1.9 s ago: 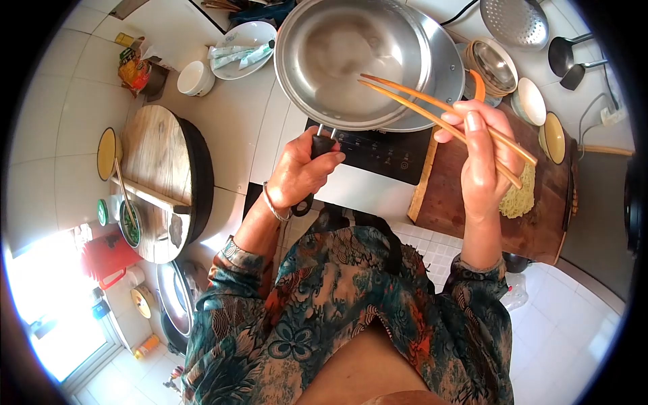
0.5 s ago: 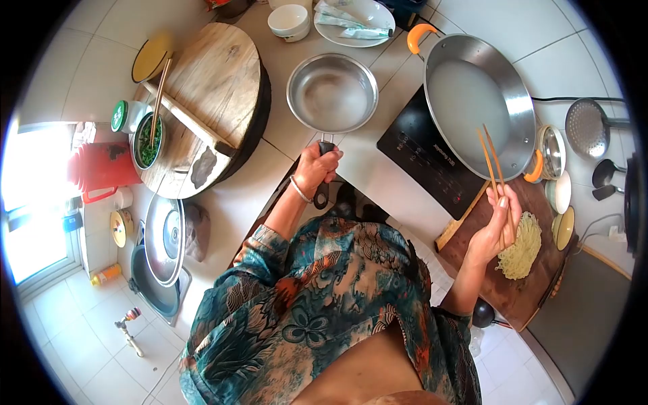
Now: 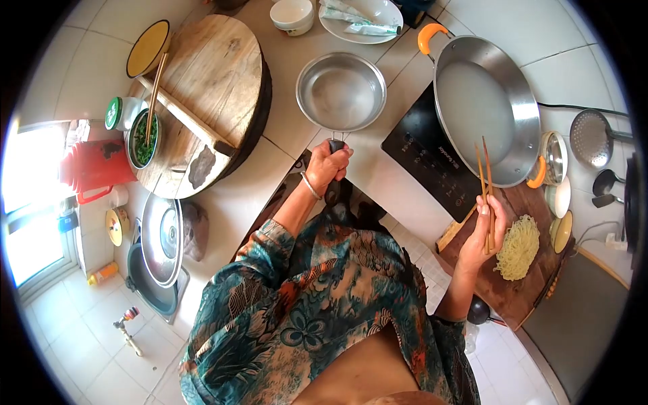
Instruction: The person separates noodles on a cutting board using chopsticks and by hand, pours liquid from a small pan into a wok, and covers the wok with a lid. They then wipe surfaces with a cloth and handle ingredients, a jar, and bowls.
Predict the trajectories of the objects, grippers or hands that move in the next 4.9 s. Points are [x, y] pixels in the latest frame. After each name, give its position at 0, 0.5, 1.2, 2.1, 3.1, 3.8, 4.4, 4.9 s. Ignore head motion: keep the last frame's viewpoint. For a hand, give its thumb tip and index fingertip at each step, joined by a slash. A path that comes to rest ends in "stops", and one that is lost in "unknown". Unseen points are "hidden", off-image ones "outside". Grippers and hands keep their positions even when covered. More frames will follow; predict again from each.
pair of wooden chopsticks: [486, 190] [487, 194] [496, 196] [515, 193] hidden [554, 216] [574, 188] [562, 190]
domed steel wok lid with green knob: [162, 239] [162, 239] [175, 219] [184, 236] [554, 198] [563, 156] [496, 125] [495, 138]
left hand: [351, 151]/[346, 150] [335, 159]/[334, 151] [176, 267]/[186, 253] [198, 286]/[196, 280] [465, 211]/[488, 197] [469, 208]/[487, 244] [386, 225]/[404, 230] [381, 233]/[398, 235]
right hand: [488, 208]/[492, 198] [491, 213]/[492, 199] [497, 208]/[501, 196] [514, 200]/[517, 191] [571, 217]/[574, 178] [601, 181]/[599, 161] [533, 119]/[540, 103] [528, 131]/[536, 115]

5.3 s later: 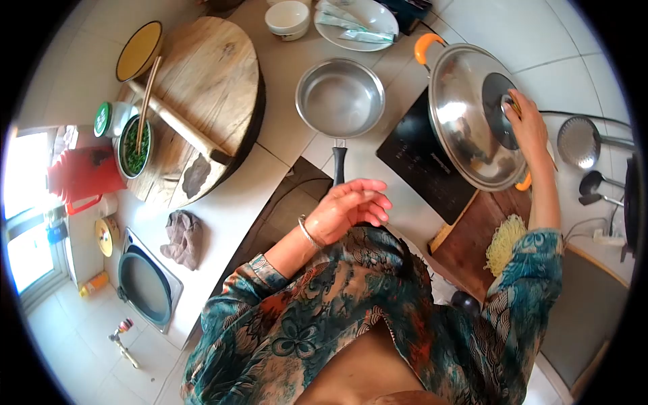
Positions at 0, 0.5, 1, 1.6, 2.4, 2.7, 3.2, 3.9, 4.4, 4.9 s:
small steel pan with black handle: [340, 99] [340, 99] [340, 99] [340, 99] [340, 99] [340, 99] [340, 99] [337, 104] [383, 125] [493, 173]
pair of wooden chopsticks: [516, 109] hidden hidden hidden hidden hidden hidden hidden hidden [563, 250]
white and green plastic packet: [366, 36] [366, 36] [377, 36] [366, 17] [365, 32] [374, 32] [360, 27] stops
left hand: [370, 192]/[384, 189] [299, 62]/[303, 55] [368, 43]/[375, 30] [346, 1]/[344, 1] [346, 37]/[361, 20] [360, 25]/[370, 19] [347, 43]/[347, 32] [347, 151]/[343, 154] [379, 205]/[371, 200] [461, 249]/[452, 234]
right hand: [507, 104]/[512, 90] [510, 190]/[512, 183] [446, 241]/[450, 240] [444, 241]/[449, 240] [485, 242]/[488, 236] [488, 245]/[490, 243] [486, 234]/[486, 235] [479, 248]/[478, 249] [497, 260]/[497, 257] [567, 304]/[572, 284]

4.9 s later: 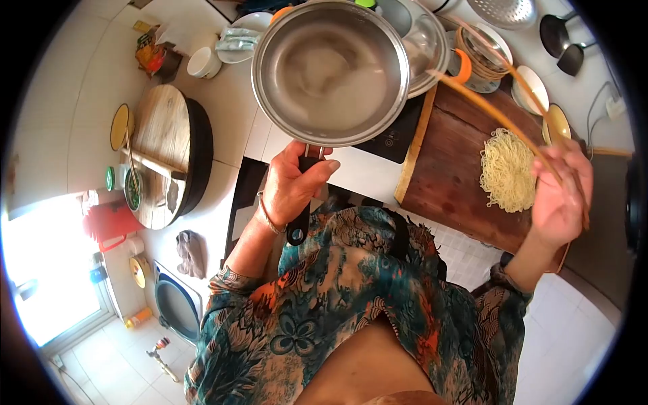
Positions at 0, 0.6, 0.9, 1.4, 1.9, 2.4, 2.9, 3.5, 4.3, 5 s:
small steel pan with black handle: [330, 73] [392, 75] [406, 80] [387, 97] [355, 163] [286, 157] [238, 128] [160, 113] [154, 121] [154, 121]
pair of wooden chopsticks: [511, 101] [467, 119] [456, 122] [458, 125] [516, 257] [434, 132] [332, 129] [308, 115] [274, 136] [299, 127]
gray-brown wiping cloth: [189, 253] [189, 253] [189, 253] [189, 253] [189, 253] [189, 253] [189, 253] [189, 253] [189, 253] [219, 195]
left hand: [333, 164]/[326, 154] [375, 166]/[370, 147] [382, 172]/[378, 150] [357, 190]/[353, 173] [311, 244]/[318, 215] [271, 237]/[271, 216] [237, 180]/[238, 177] [171, 137]/[172, 137] [158, 235]/[151, 237] [230, 186]/[212, 184]
right hand: [576, 189]/[567, 149] [520, 124]/[499, 115] [517, 131]/[495, 126] [541, 145]/[519, 135] [583, 149]/[563, 168] [509, 99]/[480, 104] [392, 117]/[375, 117] [356, 99]/[342, 104] [303, 106]/[291, 114] [333, 104]/[322, 109]

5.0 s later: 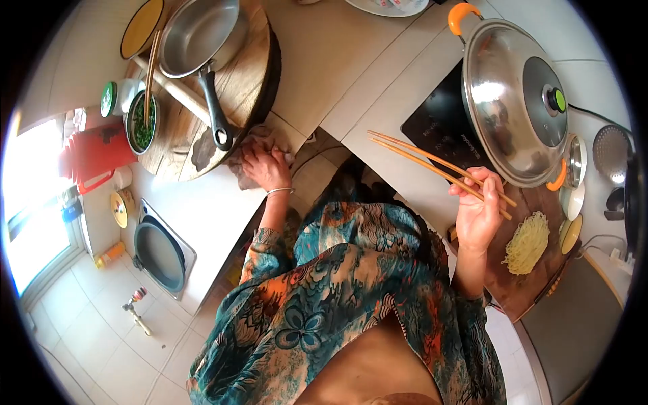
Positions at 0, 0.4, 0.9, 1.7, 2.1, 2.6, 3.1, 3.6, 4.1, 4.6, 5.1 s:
pair of wooden chopsticks: [442, 169] [456, 171] [479, 187] [493, 249] [491, 299] [500, 309] [518, 299] [532, 308] [534, 302] [529, 289] [503, 281]
gray-brown wiping cloth: [258, 155] [327, 69] [414, 47] [352, 109] [412, 206] [493, 267] [494, 233] [494, 223] [488, 216] [482, 218] [474, 212]
left hand: [276, 149]/[253, 139] [338, 87]/[332, 64] [429, 62]/[436, 51] [347, 125]/[346, 108] [401, 209]/[404, 201] [484, 267]/[494, 262] [484, 241]/[494, 239] [485, 227]/[495, 220] [478, 228]/[491, 214] [480, 231]/[489, 216] [473, 228]/[484, 212]
right hand: [492, 181]/[478, 175] [501, 188]/[488, 180] [514, 215]/[505, 205] [507, 258]/[500, 251] [500, 306]/[496, 300] [503, 327]/[503, 320] [519, 317]/[520, 310] [534, 318]/[534, 313] [537, 314]/[537, 309] [542, 297]/[538, 292] [525, 294]/[519, 288]

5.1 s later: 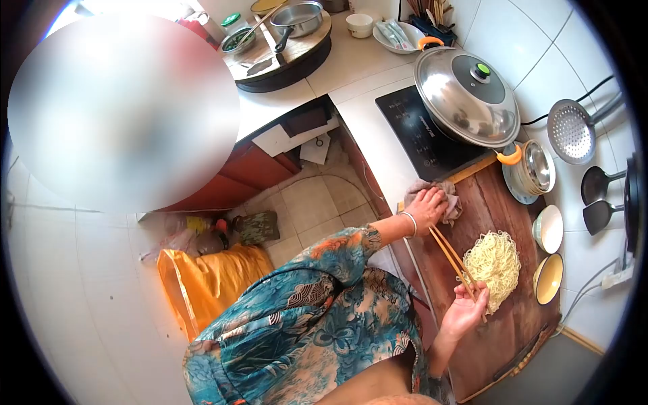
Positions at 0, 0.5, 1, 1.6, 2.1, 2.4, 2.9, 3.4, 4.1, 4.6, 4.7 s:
pair of wooden chopsticks: [457, 263] [468, 250] [461, 210] [329, 101] [253, 19] [251, 15] [249, 11] [233, 26] outside [348, 35] [347, 37]
gray-brown wiping cloth: [435, 200] [458, 204] [447, 211] [447, 211] hidden hidden hidden hidden hidden hidden hidden
green jar lid: [231, 19] [231, 19] [231, 19] [231, 19] [231, 19] [231, 19] [228, 31] [229, 31] outside [328, 41] [324, 44]
left hand: [433, 218]/[446, 202] [451, 224]/[465, 209] [399, 215]/[407, 197] [276, 146]/[278, 132] [215, 92]/[215, 85] [215, 54]/[210, 49] [239, 43]/[232, 32] [239, 41]/[236, 31] [226, 40]/[218, 32] [258, 13]/[262, 17] [261, 13]/[266, 19]
right hand: [488, 291]/[480, 281] [493, 276]/[487, 266] [496, 232]/[486, 220] [346, 94]/[342, 96] [251, 13]/[251, 12] [225, 24]/[236, 16] [225, 39]/[234, 26] [235, 33]/[223, 30] [309, 5]/outside [327, 50]/[332, 31] [326, 53]/[328, 32]

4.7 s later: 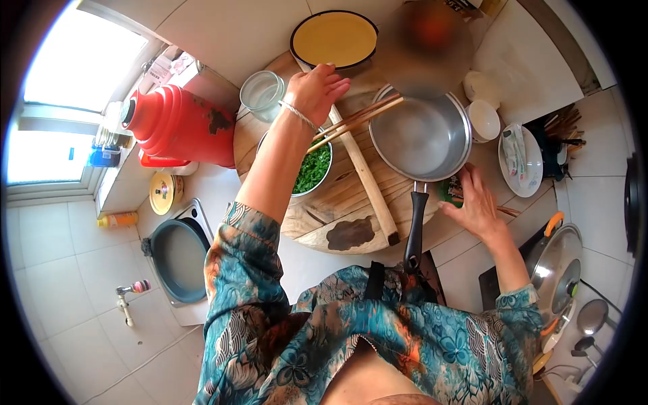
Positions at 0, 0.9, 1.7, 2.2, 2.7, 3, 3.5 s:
pair of wooden chopsticks: [492, 207] [490, 210] [484, 211] [498, 223] hidden hidden hidden
yellow enamel bowl with blue rim: [334, 40] [336, 39] [316, 32] [305, 61] [288, 68] [285, 66] [286, 62]
left hand: [328, 63]/[329, 67] [341, 60]/[338, 53] [303, 59]/[312, 56] [295, 97]/[310, 90] [282, 102]/[295, 92] [279, 101]/[291, 89] [283, 96]/[297, 84]

